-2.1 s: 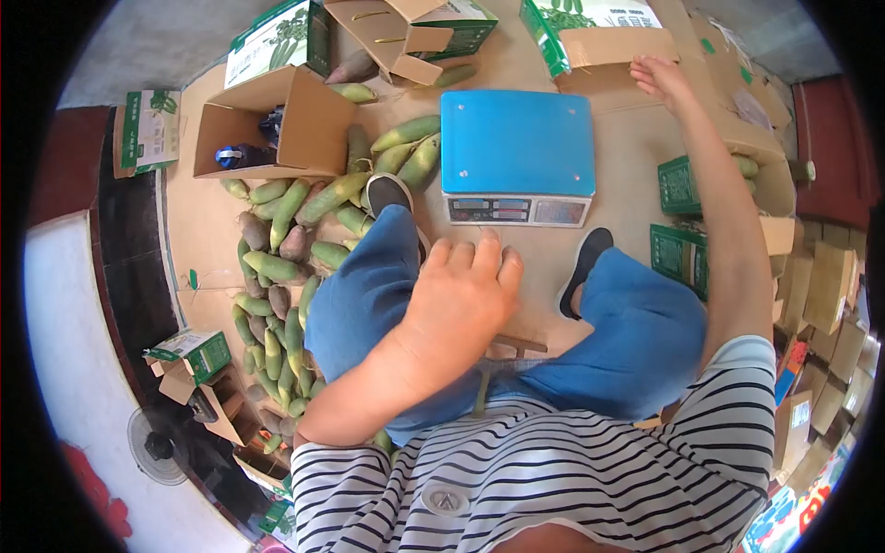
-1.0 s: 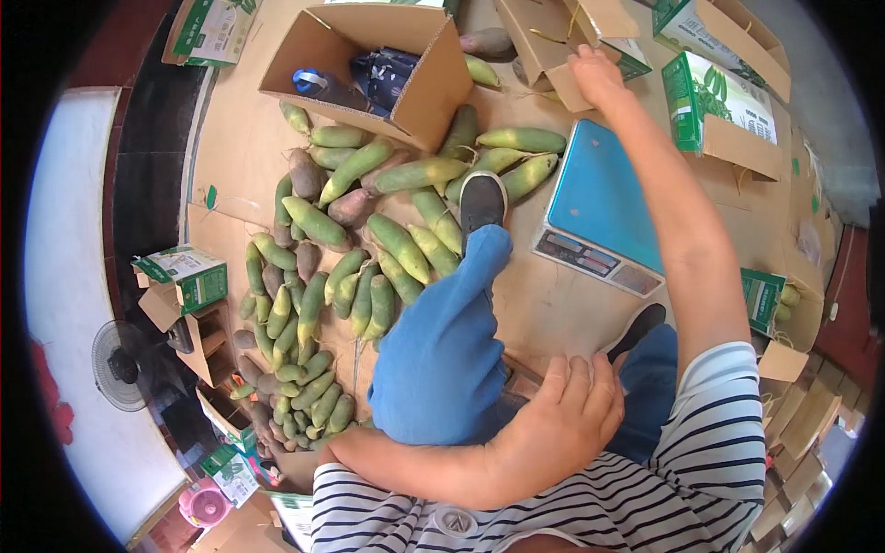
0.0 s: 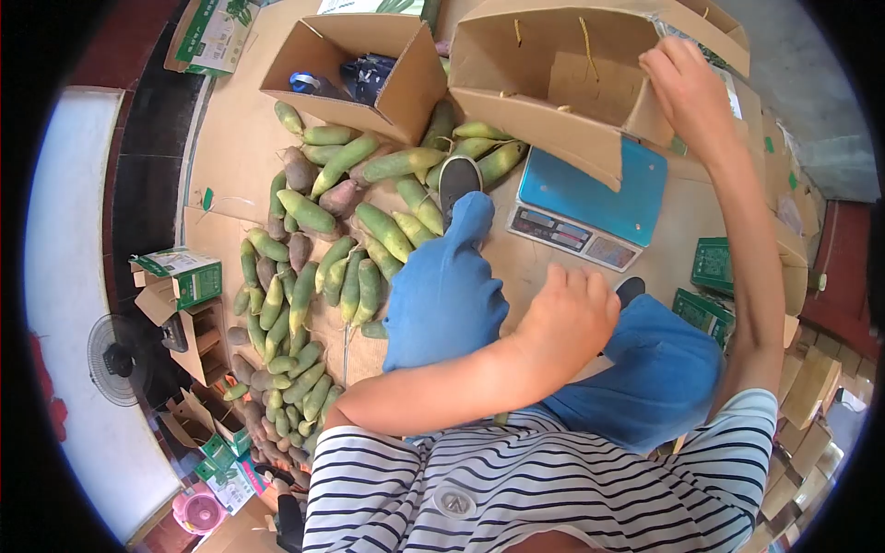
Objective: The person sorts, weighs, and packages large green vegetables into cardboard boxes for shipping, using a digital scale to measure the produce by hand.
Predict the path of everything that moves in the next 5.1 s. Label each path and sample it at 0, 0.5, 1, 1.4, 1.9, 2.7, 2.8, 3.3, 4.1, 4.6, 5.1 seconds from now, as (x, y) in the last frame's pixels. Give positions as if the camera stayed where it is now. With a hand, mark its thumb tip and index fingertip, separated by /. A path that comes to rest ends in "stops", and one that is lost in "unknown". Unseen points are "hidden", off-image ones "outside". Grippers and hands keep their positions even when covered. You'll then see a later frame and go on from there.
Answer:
open cardboard box with yellow rope handles: (567, 86) (616, 142) (623, 138) (620, 174) (625, 189) (625, 189) (625, 189) (625, 189) (575, 165) (585, 166) (664, 189)
green radish: (351, 285) (351, 285) (351, 285) (351, 285) (351, 285) (351, 285) (351, 285) (351, 285) (354, 285) (391, 305) (543, 172)
left hand: (579, 321)/(592, 290) (586, 318)/(598, 296) (592, 315)/(601, 301) (592, 319)/(601, 299) (599, 323)/(605, 300) (614, 324)/(621, 306) (619, 327)/(627, 308) (514, 327)/(509, 280) (377, 283)/(356, 279) (399, 314)/(377, 299) (552, 257)/(506, 174)
right hand: (660, 76)/(656, 65) (738, 187)/(734, 179) (651, 209)/(648, 191) (657, 238)/(656, 212) outside (793, 302)/(807, 228) (705, 216)/(708, 166) (633, 233)/(636, 214) (630, 227)/(630, 213) (634, 226)/(639, 211) (639, 228)/(649, 215)

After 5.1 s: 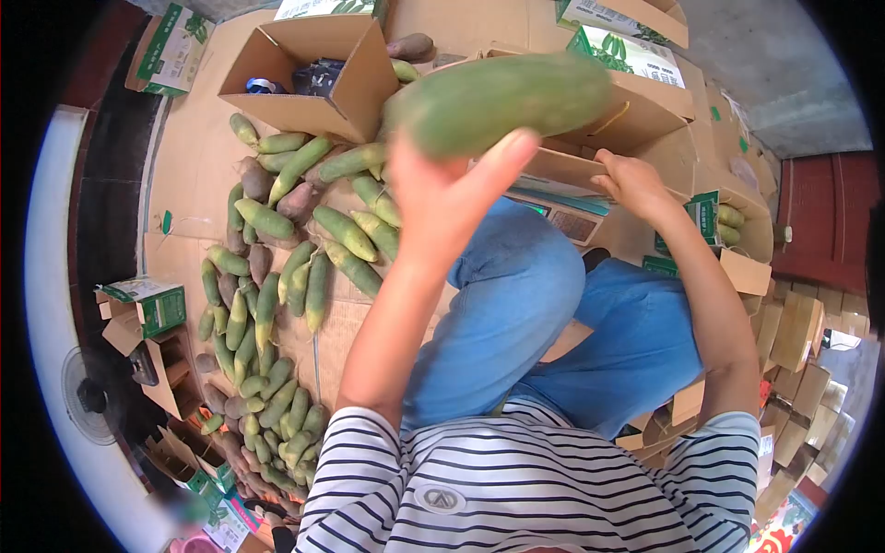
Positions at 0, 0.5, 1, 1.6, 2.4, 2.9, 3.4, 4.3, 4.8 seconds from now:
open cardboard box with yellow rope handles: (615, 138) (564, 125) (541, 142) (542, 134) (538, 144) (540, 133) (625, 126) (534, 138) (538, 138)
green radish: (354, 334) (354, 334) (383, 364) (364, 249) hidden hidden hidden hidden hidden
green radish: (351, 400) (351, 400) (351, 400) (351, 400) (388, 397) (376, 365) (528, 43) hidden hidden
green radish: (317, 290) (317, 290) (317, 290) (317, 290) (317, 290) (317, 290) (317, 290) (322, 284) (364, 297)
green radish with long root: (297, 288) (297, 288) (297, 288) (297, 288) (297, 288) (297, 288) (297, 288) (300, 278) (324, 272)
left hand: (520, 147)/(465, 89) (385, 336)/(370, 326) (379, 378)/(371, 363) (398, 268)/(363, 235) (359, 392)/(353, 401) (375, 361)/(374, 367) (541, 125)/(474, 55) (306, 297)/(287, 283) (355, 300)/(337, 290)
right hand: (597, 178)/(605, 165) (597, 179)/(603, 163) (591, 174)/(593, 164) (586, 182)/(589, 168) (589, 180)/(587, 168) (588, 179)/(587, 164) (592, 182)/(591, 166) stops

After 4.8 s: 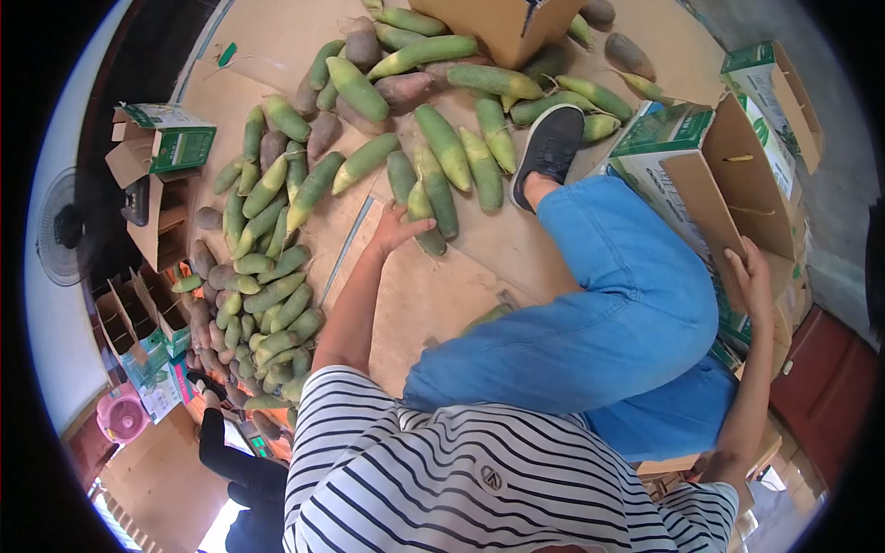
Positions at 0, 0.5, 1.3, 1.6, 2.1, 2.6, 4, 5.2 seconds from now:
open cardboard box with yellow rope handles: (708, 187) (743, 210) (764, 238) (761, 236) (748, 207) (715, 187) (744, 203) (706, 192)
green radish: (425, 221) (420, 221) (757, 46) (710, 194) (710, 194) (710, 194) (710, 194) hidden
green radish with long root: (402, 178) (415, 189) (808, 272) (800, 243) hidden hidden hidden hidden
green radish: (365, 162) (365, 162) (365, 162) (365, 162) (365, 162) (365, 162) (478, 175) hidden
purple-brown radish: hidden hidden hidden hidden hidden hidden (465, 281) (410, 243)
left hand: (430, 226)/(406, 203) (435, 209)/(425, 205) (795, 289)/(835, 264) (785, 266)/(818, 239) (748, 242)/(769, 221) (430, 227)/(418, 215) (489, 211)/(481, 189) (407, 241)/(406, 250)

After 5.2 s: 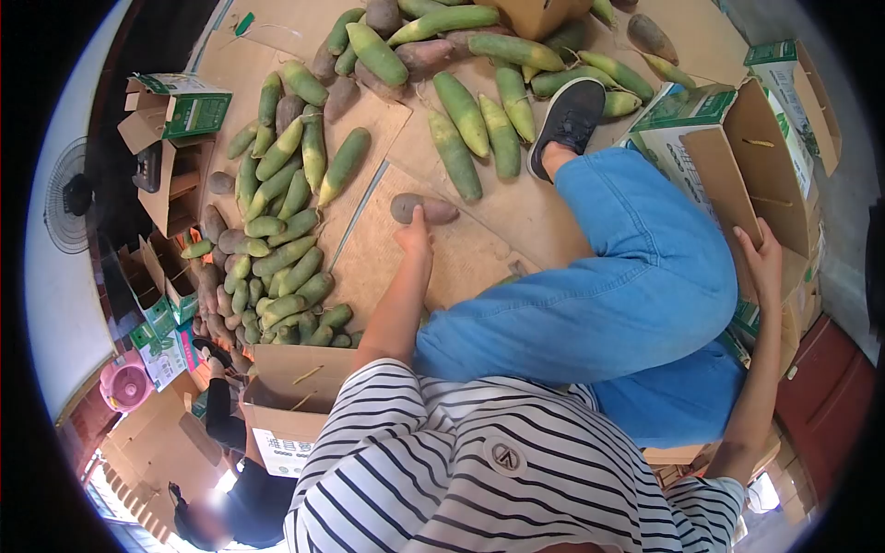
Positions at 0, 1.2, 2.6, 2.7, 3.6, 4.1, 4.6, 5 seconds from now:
open cardboard box with yellow rope handles: (726, 173) (756, 161) (754, 181) (751, 126) (728, 166) (728, 172) (727, 178) (721, 175)
purple-brown radish: (425, 209) (776, 201) (737, 179) stops
green radish: (454, 155) (454, 155) (738, 126) (810, 185) (764, 182) (743, 181) stops
green radish: (460, 112) (460, 112) (460, 112) (460, 112) (461, 108) (503, 153) (797, 196) (785, 267)
left hand: (421, 206)/(420, 215) (771, 208)/(784, 153) (700, 190)/(694, 112) (765, 213)/(784, 145) (487, 129)/(477, 134) (498, 185)/(502, 185) (796, 206)/(801, 162) (757, 313)/(787, 274)
right hand: (739, 229)/(747, 222) (739, 231)/(748, 231) (739, 232)/(749, 231) (739, 232)/(748, 230) (737, 230)/(750, 233) (740, 236)/(752, 234) (747, 246)/(760, 230) (743, 243)/(752, 234)

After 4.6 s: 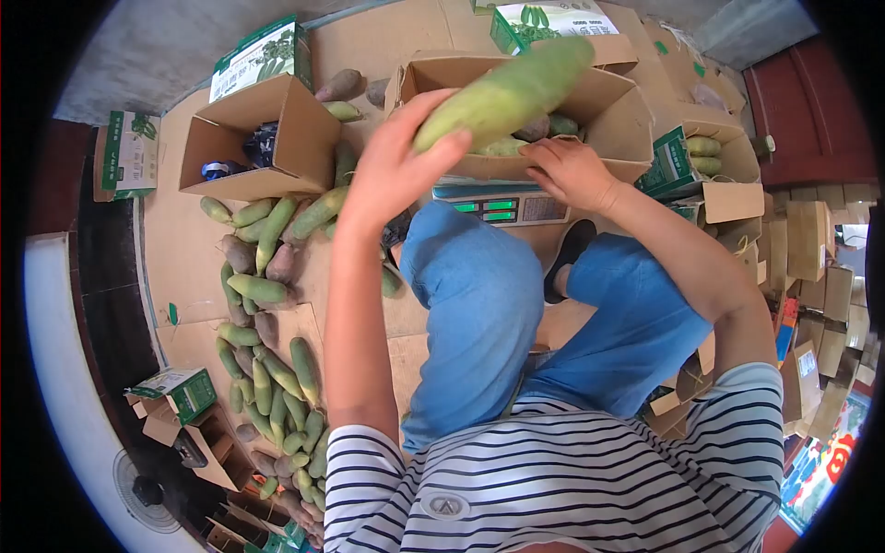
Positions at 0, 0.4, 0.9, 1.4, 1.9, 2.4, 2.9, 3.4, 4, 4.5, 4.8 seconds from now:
green radish: (505, 94) (589, 137) (615, 115) hidden hidden hidden (611, 132) stops
left hand: (450, 143)/(433, 96) (500, 264)/(486, 205) (625, 346)/(631, 316) (553, 206)/(549, 171) (517, 101)/(445, 33) (554, 171)/(547, 148) (547, 171)/(533, 133) (531, 159)/(508, 109) (534, 164)/(511, 115) (537, 163)/(516, 114) (535, 158)/(515, 106)
right hand: (536, 174)/(528, 150) (525, 179)/(528, 161) (567, 129)/(577, 131) (564, 139)/(561, 138) (486, 234)/(450, 185) (497, 273)/(474, 230) (507, 292)/(494, 284) (514, 350)/(506, 345) (518, 351)/(508, 345) (517, 342)/(509, 338) (517, 341)/(510, 337)

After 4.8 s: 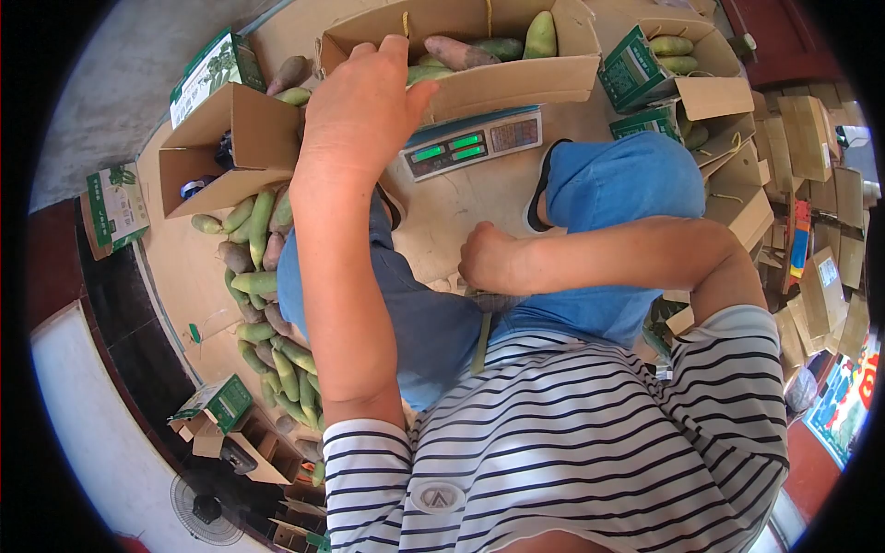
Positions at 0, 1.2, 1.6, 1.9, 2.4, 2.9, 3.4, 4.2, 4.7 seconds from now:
green radish: (541, 36) (541, 36) (541, 36) (541, 36) (539, 51) (532, 49) (476, 52) stops
left hand: (426, 78)/(395, 38) (275, 12)/(299, 3) (282, 11)/outside (263, 27)/(287, 13) (262, 19)/(287, 5) (266, 17)/(292, 4) (248, 22)/(278, 8) (253, 24)/(287, 4) (254, 22)/(287, 5)
right hand: (493, 272)/(486, 270) (476, 111)/(482, 97) (479, 159)/(481, 144) (472, 27)/(483, 21) (533, 25)/(531, 18) (532, 57)/(534, 39) (693, 181)/(633, 76) unknown

